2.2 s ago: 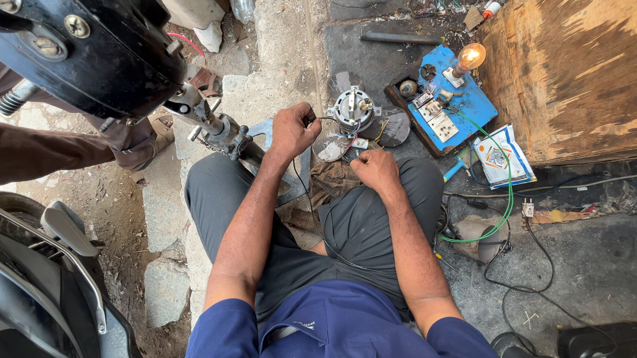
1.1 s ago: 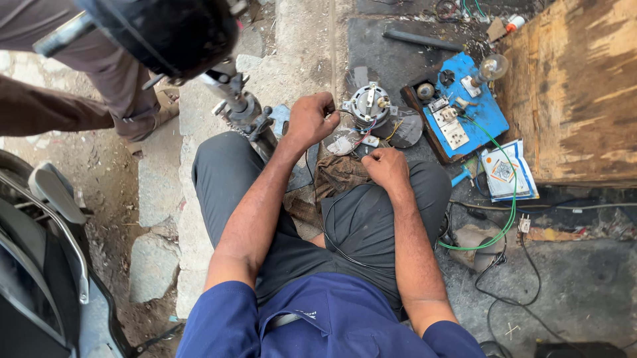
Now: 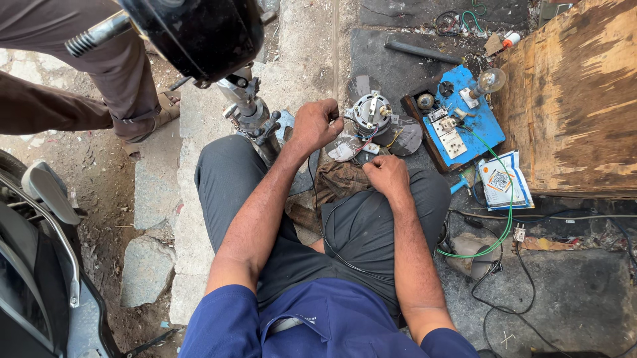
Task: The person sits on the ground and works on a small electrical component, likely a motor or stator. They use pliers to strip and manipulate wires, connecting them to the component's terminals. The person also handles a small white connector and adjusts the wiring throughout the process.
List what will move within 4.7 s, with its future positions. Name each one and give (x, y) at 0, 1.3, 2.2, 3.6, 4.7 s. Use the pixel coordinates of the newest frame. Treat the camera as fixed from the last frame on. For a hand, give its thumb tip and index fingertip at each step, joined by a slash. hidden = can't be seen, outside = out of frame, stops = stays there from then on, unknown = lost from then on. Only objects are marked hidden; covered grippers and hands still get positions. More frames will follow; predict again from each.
left hand: (339, 120)/(333, 118) (327, 120)/(320, 122) (330, 127)/(326, 126) (328, 127)/(324, 127) (335, 126)/(328, 127)

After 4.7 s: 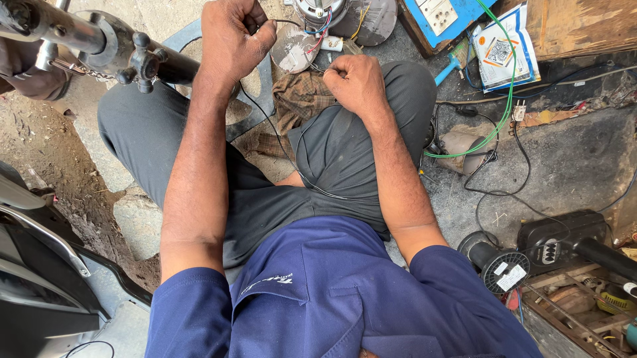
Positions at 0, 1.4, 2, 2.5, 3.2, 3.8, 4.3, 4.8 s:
left hand: (270, 24)/(259, 29) (269, 18)/(261, 24) (270, 19)/(261, 26) (269, 20)/(262, 24) (269, 17)/(262, 24) (256, 25)/(253, 29) (269, 36)/(262, 36) (272, 14)/(264, 20)
right hand: (331, 73)/(330, 76) (334, 68)/(332, 73) (334, 63)/(332, 66) (329, 59)/(327, 64) (325, 67)/(326, 73) stops

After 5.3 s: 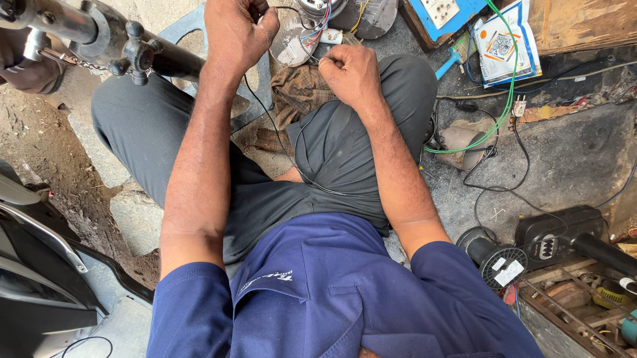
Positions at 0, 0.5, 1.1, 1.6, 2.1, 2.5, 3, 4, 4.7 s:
black test lead wire: (297, 137) (297, 138) (296, 139) (297, 140) (297, 140) (297, 140) (295, 140) (292, 139) (326, 62)
left hand: (270, 9)/(260, 19) (266, 12)/(259, 19) (265, 14)/(257, 19) (263, 17)/(256, 19) (262, 17)/(256, 21) (262, 22)/(254, 26) (264, 26)/(255, 27) (268, 24)/(257, 25) outside/(234, 15)
right hand: (326, 60)/(328, 70) (325, 63)/(327, 69) (329, 67)/(331, 73) (329, 69)/(335, 79) (329, 70)/(333, 78) (329, 68)/(333, 74) (322, 48)/(322, 53) (325, 49)/(324, 54) (339, 38)/(330, 38)

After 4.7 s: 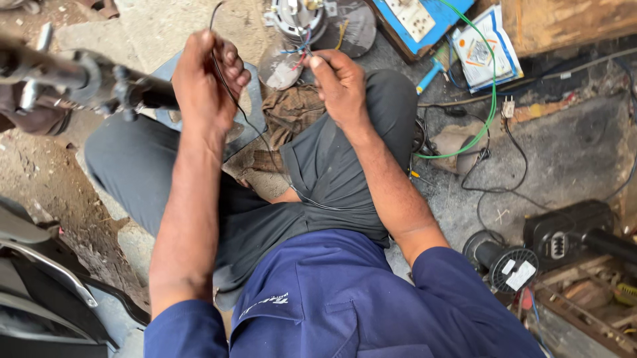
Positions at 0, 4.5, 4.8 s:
grey flip-flop: (282, 70) (249, 106) (242, 120)
left hand: (209, 38)/(215, 53) (232, 76)/(222, 53) (237, 97)/(237, 81)

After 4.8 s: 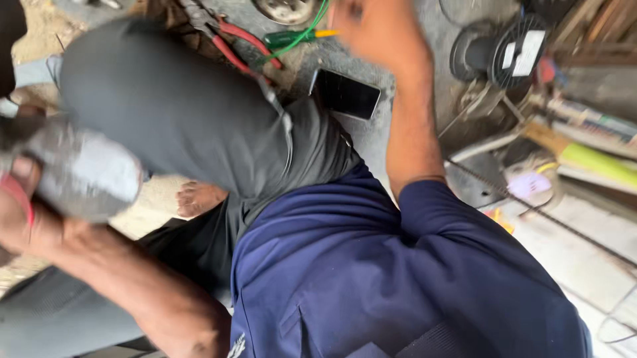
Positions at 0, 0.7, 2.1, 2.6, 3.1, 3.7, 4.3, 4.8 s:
small electric motor with wires: hidden outside (57, 33) (65, 44) (78, 7) (43, 22) (44, 15) (58, 14)
red-handled pliers: (227, 38) outside (129, 90) (157, 79) (148, 69) (123, 76) (79, 59) (127, 40)
grey flip-flop: (80, 171) (129, 138) (111, 120) (107, 123) (113, 98) (97, 96) (103, 84) (100, 77)
left hand: (29, 169)/(8, 149) (73, 127)/(1, 87) (90, 95)/outside (81, 94)/(15, 56) (79, 67)/(66, 59) outside outside (12, 29)/outside
right hand: (340, 36)/(344, 18) outside/(272, 1) (220, 54)/(181, 32) (242, 51)/(214, 36) (225, 58)/(243, 25) (191, 63)/(204, 31) (156, 10)/outside (186, 37)/outside

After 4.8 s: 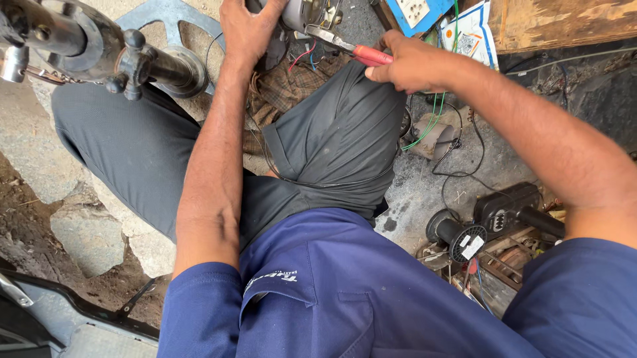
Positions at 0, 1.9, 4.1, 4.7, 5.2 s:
red-handled pliers: (358, 51) (359, 46) (368, 30) (366, 36) (364, 29)
right hand: (370, 76)/(383, 56) (376, 77)/(385, 70) (384, 31)/outside (392, 65)/(397, 29) (384, 44)/(401, 5)

